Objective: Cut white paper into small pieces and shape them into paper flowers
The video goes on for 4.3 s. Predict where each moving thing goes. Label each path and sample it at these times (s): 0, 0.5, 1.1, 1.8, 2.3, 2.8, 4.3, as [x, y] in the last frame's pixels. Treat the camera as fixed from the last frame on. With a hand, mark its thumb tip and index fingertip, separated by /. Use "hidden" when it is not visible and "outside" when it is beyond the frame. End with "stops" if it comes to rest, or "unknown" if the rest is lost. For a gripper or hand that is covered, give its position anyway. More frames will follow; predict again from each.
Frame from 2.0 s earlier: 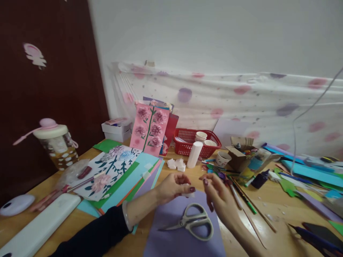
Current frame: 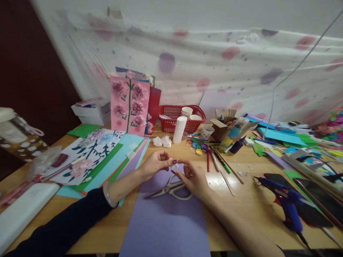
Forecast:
small layered white paper piece: [177, 165] [177, 164] [175, 165] [177, 163] [186, 161] [182, 165] [176, 162]
thin white paper petal: hidden hidden hidden [161, 168] [132, 152] stops
left hand: [177, 161]/[169, 160] [177, 163]/[170, 158] [176, 161]/[171, 157] [168, 165]/[174, 155] [140, 146]/[135, 143] [183, 169]/[182, 166] [179, 168]/[174, 156]
right hand: [176, 171]/[177, 164] [181, 165]/[177, 167] [177, 168]/[174, 168] [180, 160]/[178, 163] [185, 156]/[180, 164] [194, 152]/[180, 156] [179, 163]/[179, 172]

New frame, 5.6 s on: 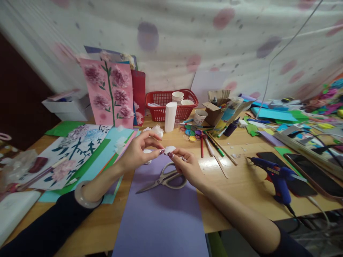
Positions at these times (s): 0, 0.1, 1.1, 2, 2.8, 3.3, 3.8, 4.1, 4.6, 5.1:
thin white paper petal: hidden hidden hidden hidden hidden [155, 135] [158, 138] [160, 140] [163, 143] [163, 149]
left hand: [163, 151]/[159, 140] [162, 151]/[159, 140] [163, 153]/[170, 151] [161, 147]/[164, 146] [164, 150]/[167, 149] [154, 137]/[156, 135] [165, 150]/[169, 150] [165, 151]/[169, 151] [158, 141]/[158, 139] [161, 145]/[160, 143]

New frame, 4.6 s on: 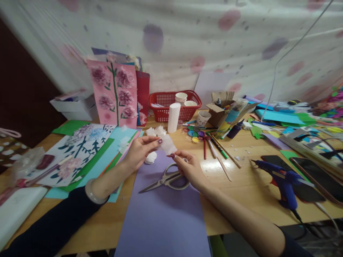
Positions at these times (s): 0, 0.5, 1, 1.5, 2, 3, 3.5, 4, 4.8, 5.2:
small layered white paper piece: [171, 152] [170, 154] [182, 157] [180, 160] [182, 161] [168, 162] [165, 158] [168, 158] [165, 167] [165, 162]
thin white paper petal: [167, 143] [167, 149] [120, 137] [123, 143] stops
left hand: [161, 142]/[161, 139] [164, 146]/[163, 143] [123, 132]/[124, 130] [123, 130]/[125, 124] [122, 130]/[124, 133] [167, 157]/[167, 157] [164, 159]/[161, 151] [164, 158]/[160, 159] [166, 169]/[162, 170] [166, 168]/[162, 161]
right hand: [172, 154]/[169, 158] [171, 154]/[168, 159] [178, 154]/[175, 149] [174, 154]/[170, 153] [176, 149]/[171, 153] [172, 152]/[162, 162] [170, 157]/[170, 161] [171, 158]/[173, 162] [166, 168]/[166, 168] [169, 164]/[166, 165]

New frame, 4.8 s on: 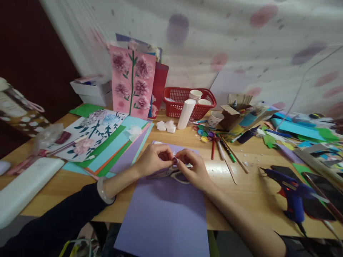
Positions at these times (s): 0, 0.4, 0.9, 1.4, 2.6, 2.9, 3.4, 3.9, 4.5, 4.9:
small layered white paper piece: [175, 159] [175, 155] [175, 153] [175, 150] [175, 152] [174, 152] [174, 151] [174, 153] [173, 149] [174, 149]
left hand: [175, 161]/[171, 161] [176, 161]/[172, 153] [172, 152]/[173, 150] [173, 154]/[175, 153] [172, 155]/[174, 155] [176, 157]/[173, 151] [175, 154]/[178, 153] [174, 153]/[176, 152] [172, 153]/[173, 153] [171, 152]/[169, 152]
right hand: [176, 160]/[175, 161] [179, 157]/[175, 157] [180, 155]/[176, 154] [180, 155]/[176, 154] [178, 158]/[174, 157] [178, 158]/[175, 157] [178, 158]/[175, 157] [177, 156]/[176, 156] [176, 155]/[176, 154] [178, 153]/[176, 155]

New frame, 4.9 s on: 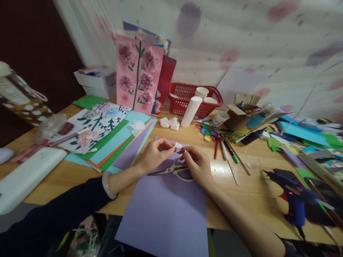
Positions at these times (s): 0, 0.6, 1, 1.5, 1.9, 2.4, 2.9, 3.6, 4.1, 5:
small layered white paper piece: [178, 146] [176, 147] [171, 140] [170, 141] [163, 147] [172, 147] [176, 152] [178, 150] [178, 148] [180, 153]
thin white paper petal: hidden hidden [181, 150] [183, 132] [138, 122] [138, 126] stops
left hand: [175, 150]/[173, 150] [173, 147]/[171, 143] [170, 140]/[167, 133] [172, 141]/[171, 140] [174, 147]/[166, 147] [175, 148]/[167, 149] [177, 158]/[168, 160] [178, 158]/[175, 149] [174, 148]/[175, 150] [178, 159]/[173, 159]
right hand: [183, 151]/[179, 152] [181, 152]/[182, 155] [183, 150]/[183, 153] [182, 131]/[182, 134] [138, 115]/[141, 120] [181, 148]/[181, 156] [179, 155]/[177, 157] [181, 156]/[177, 156] [183, 154]/[179, 156] [182, 156]/[179, 158]

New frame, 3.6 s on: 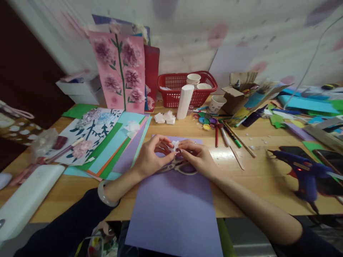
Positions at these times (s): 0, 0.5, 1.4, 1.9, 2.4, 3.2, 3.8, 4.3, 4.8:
small layered white paper piece: [175, 146] [175, 144] [177, 148] [179, 148] [177, 149] [176, 146] [138, 128] [132, 127] [132, 127]
left hand: [177, 154]/[172, 145] [171, 144]/[172, 146] [177, 154]/[172, 155] [174, 150]/[179, 149] [174, 151]/[175, 148] [174, 149]/[177, 147] [139, 130]/[140, 121] [158, 118]/[160, 114] [159, 117]/[161, 111]
right hand: [179, 151]/[176, 152] [181, 149]/[178, 151] [180, 151]/[178, 154] [181, 150]/[179, 153] [179, 151]/[178, 154] [179, 151]/[175, 150] [193, 144]/[186, 143] unknown

